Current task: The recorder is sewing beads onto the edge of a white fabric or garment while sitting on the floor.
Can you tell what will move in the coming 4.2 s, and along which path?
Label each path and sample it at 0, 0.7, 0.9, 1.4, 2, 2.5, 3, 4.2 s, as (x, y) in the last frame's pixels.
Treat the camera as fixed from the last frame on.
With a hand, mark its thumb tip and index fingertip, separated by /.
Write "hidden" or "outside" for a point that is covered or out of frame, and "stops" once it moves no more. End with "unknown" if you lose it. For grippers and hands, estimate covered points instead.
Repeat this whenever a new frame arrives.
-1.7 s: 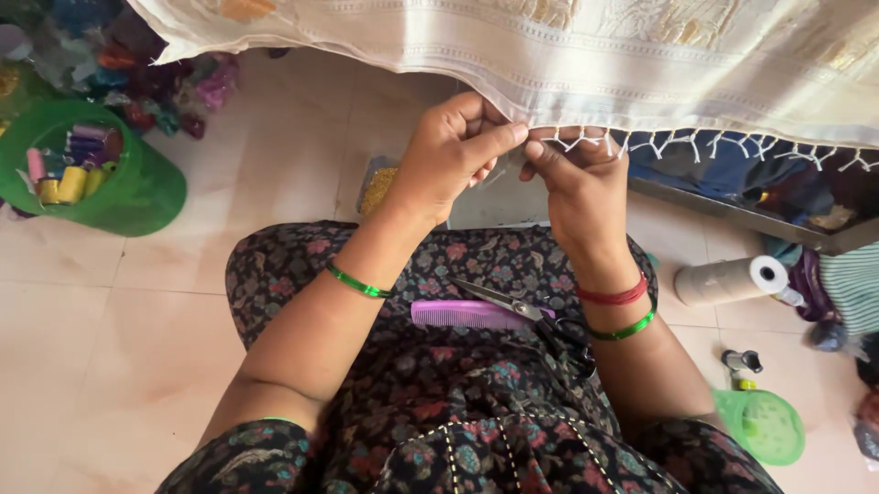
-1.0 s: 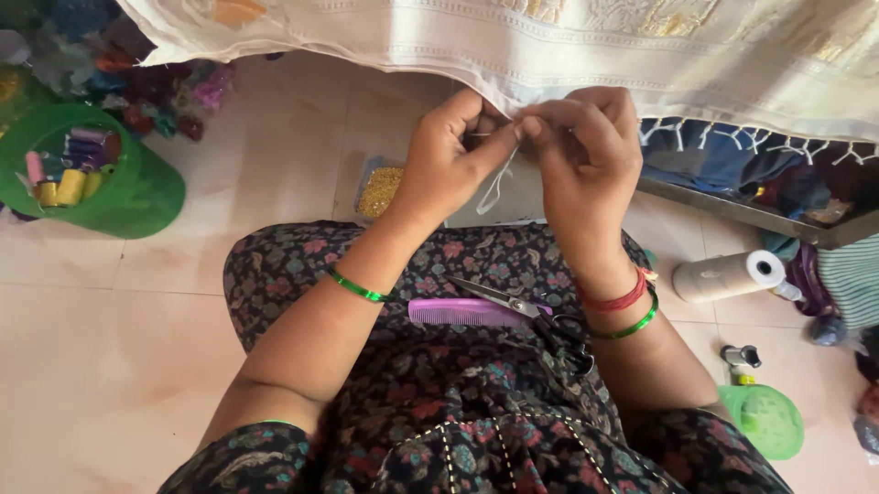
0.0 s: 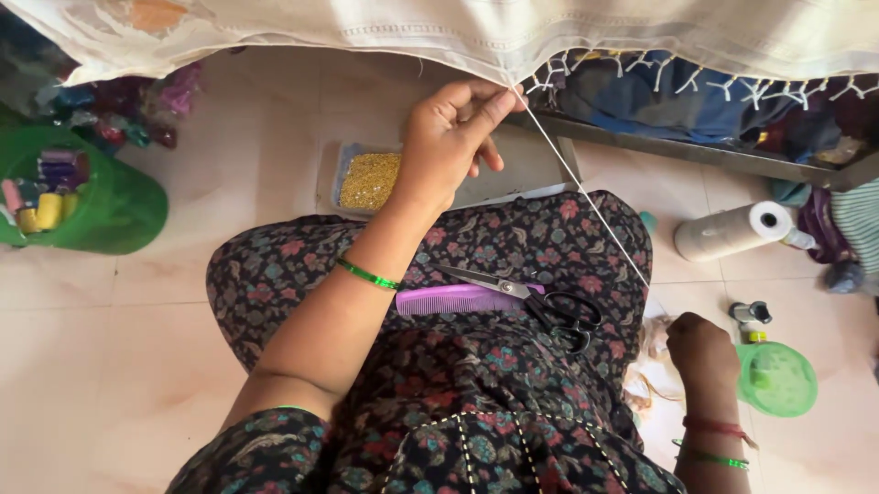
white embroidered fabric: (515, 30) (507, 41) (501, 42) (496, 44) (501, 26) stops
white thread with needle: (582, 189) (576, 203) (573, 203) (558, 210) (504, 161) (486, 107) (491, 124) (507, 124)
left hand: (507, 97)/(513, 98) (503, 101)/(507, 109) (500, 103)/(501, 108) (493, 108)/(504, 106) (497, 124)/(496, 122) (477, 121)/(483, 109) (479, 112)/(471, 117) (483, 119)/(473, 124)
right hand: (675, 325)/(674, 325) (672, 367)/(673, 381) (666, 369)/(667, 376) (624, 250)/(624, 240) (521, 104)/(519, 101) (514, 112)/(490, 93) (513, 130)/(519, 99) (531, 114)/(558, 97)

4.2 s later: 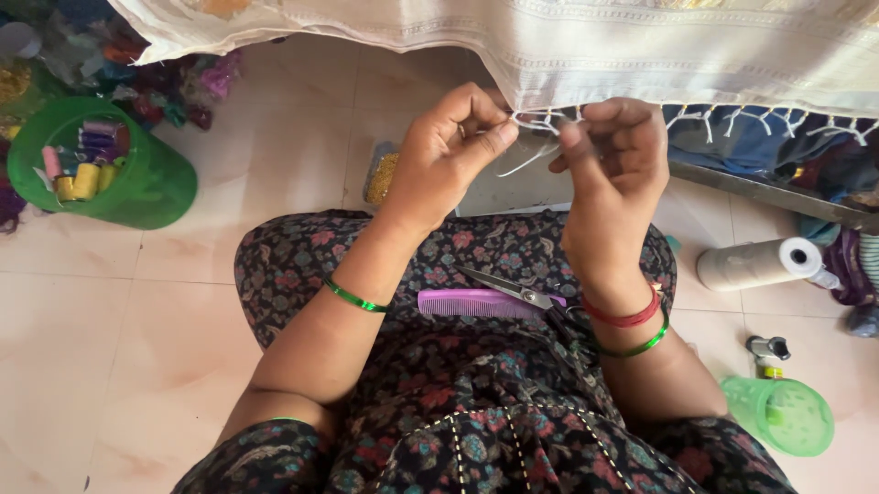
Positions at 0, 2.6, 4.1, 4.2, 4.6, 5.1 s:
white embroidered fabric: (533, 44) (526, 53) (518, 52) (517, 54) (526, 49) (525, 51)
white thread with needle: (536, 137) (684, 204) (602, 208) (588, 228) (537, 177) (522, 157)
left hand: (512, 131)/(501, 136) (501, 134)/(496, 135) (496, 131)/(503, 118) (496, 134)/(501, 120) (507, 150)/(509, 141) (509, 150)/(514, 142)

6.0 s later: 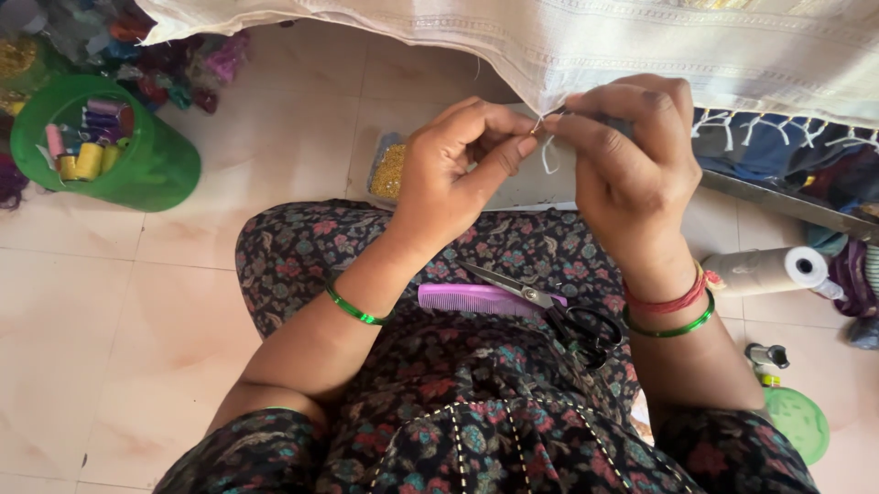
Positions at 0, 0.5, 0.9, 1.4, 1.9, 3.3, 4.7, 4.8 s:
white embroidered fabric: (547, 44) (549, 45) (554, 49) (533, 54) (548, 51) (540, 53) (540, 66) (542, 68)
white thread with needle: (547, 148) (538, 164) (531, 178) (575, 180) (572, 237) (532, 229) (526, 191) (528, 191)
left hand: (530, 141)/(530, 133) (531, 150)/(534, 139) (525, 157)/(533, 141) (507, 138)/(506, 134) (520, 134)/(518, 130) (510, 175)/(517, 174) (523, 175)/(511, 176) (520, 177)/(509, 176)
right hand: (577, 125)/(556, 121) (574, 121)/(558, 121) (549, 158)/(528, 155) (663, 252)/(658, 242) (683, 275)/(690, 269) (550, 182)/(541, 164) (536, 166)/(533, 160) (541, 174)/(524, 162)

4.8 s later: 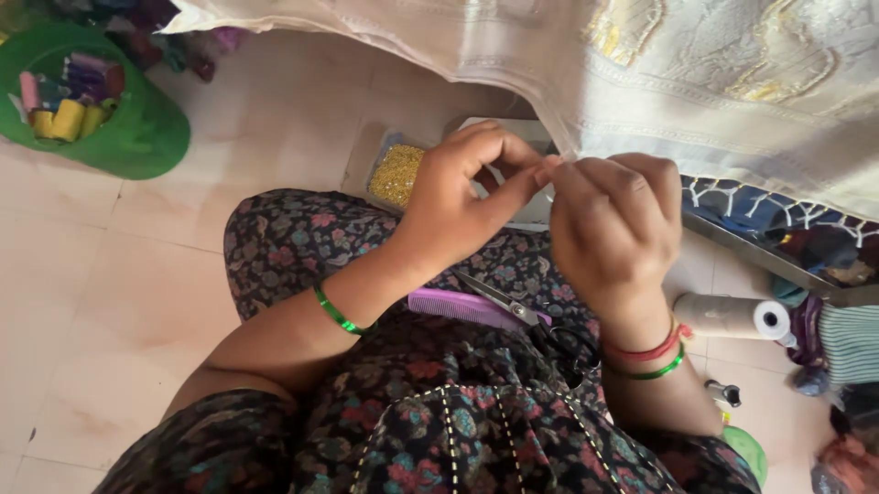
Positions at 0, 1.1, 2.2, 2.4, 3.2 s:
white embroidered fabric: (588, 69) (592, 96) (604, 102) stops
white thread with needle: (552, 187) (561, 188) (565, 189) (569, 184) (571, 178)
left hand: (545, 173)/(534, 170) (549, 185)/(539, 187) (548, 201)/(569, 175) (558, 194)/(559, 180) (560, 189)/(553, 182)
right hand: (566, 173)/(556, 156) (588, 202)/(587, 194) (582, 208)/(590, 214) (595, 189)/(601, 164) (601, 171)/(599, 157)

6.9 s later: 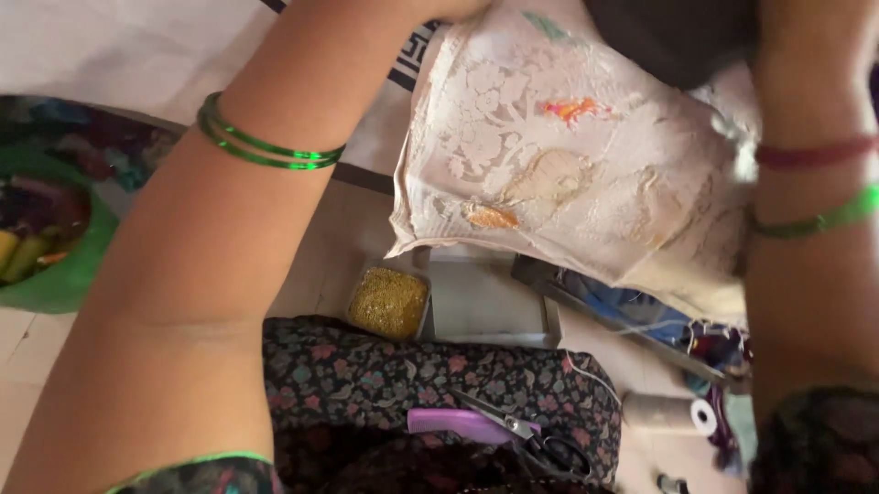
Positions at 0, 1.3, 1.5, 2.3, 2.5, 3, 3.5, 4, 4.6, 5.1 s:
white embroidered fabric: (584, 172) (584, 172) (584, 172) (584, 172) (608, 174) (725, 477) stops
white thread with needle: (591, 375) (591, 375) (591, 375) (591, 375) (591, 375) (540, 364) (544, 351) (539, 362) stops
black-handled scissors: (519, 428) (519, 428) (519, 428) (519, 428) (519, 428) (472, 434) (601, 430) (591, 397) (595, 387) (543, 445)
large dark blue labelled bottle: hidden outside outside (804, 161) hidden hidden hidden hidden hidden hidden
dark rounded weight: (673, 38) (417, 5) (417, 5) hidden hidden hidden hidden hidden hidden hidden
right hand: (846, 20)/(855, 29) outside outside outside (839, 420)/(790, 400) outside/(528, 486) (568, 487)/(585, 485) (563, 456)/(598, 458) (562, 454)/(602, 452) outside/(572, 481)

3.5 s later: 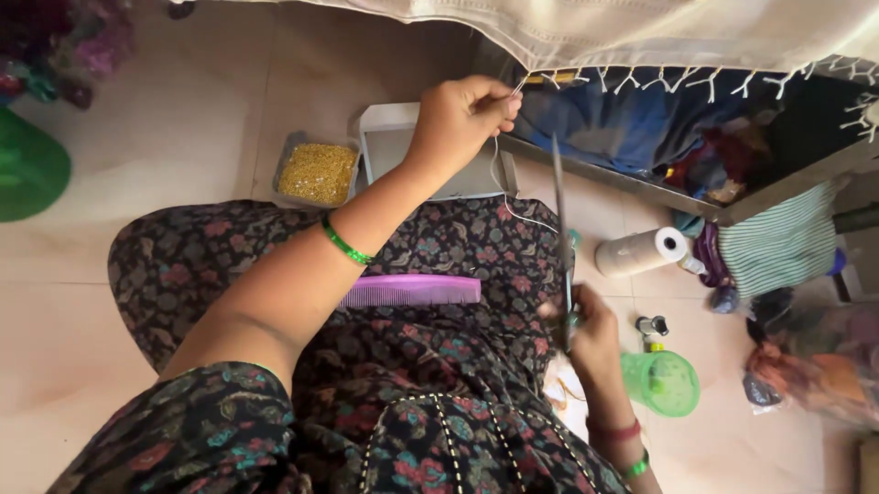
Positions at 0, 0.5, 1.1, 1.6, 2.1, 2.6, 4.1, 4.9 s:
white thread with needle: (507, 206) (501, 212) (502, 218) (501, 218) (543, 237) (401, 200) hidden (516, 244)
black-handled scissors: (566, 261) (546, 221) (545, 203) (512, 285) (504, 296) stops
left hand: (517, 100)/(517, 100) (491, 113)/(487, 110) (495, 133)/(501, 123) (456, 124)/(454, 126) (519, 233)/(525, 243) (196, 132)/(207, 129) (465, 126)/(462, 126) (506, 186)/(495, 176)
right hand: (536, 310)/(554, 309) (523, 274)/(557, 272) (520, 268)/(558, 261) (529, 327)/(543, 309) (533, 273)/(528, 257) (565, 257)/(559, 252) (598, 282)/(597, 279) (550, 259)/(549, 262)

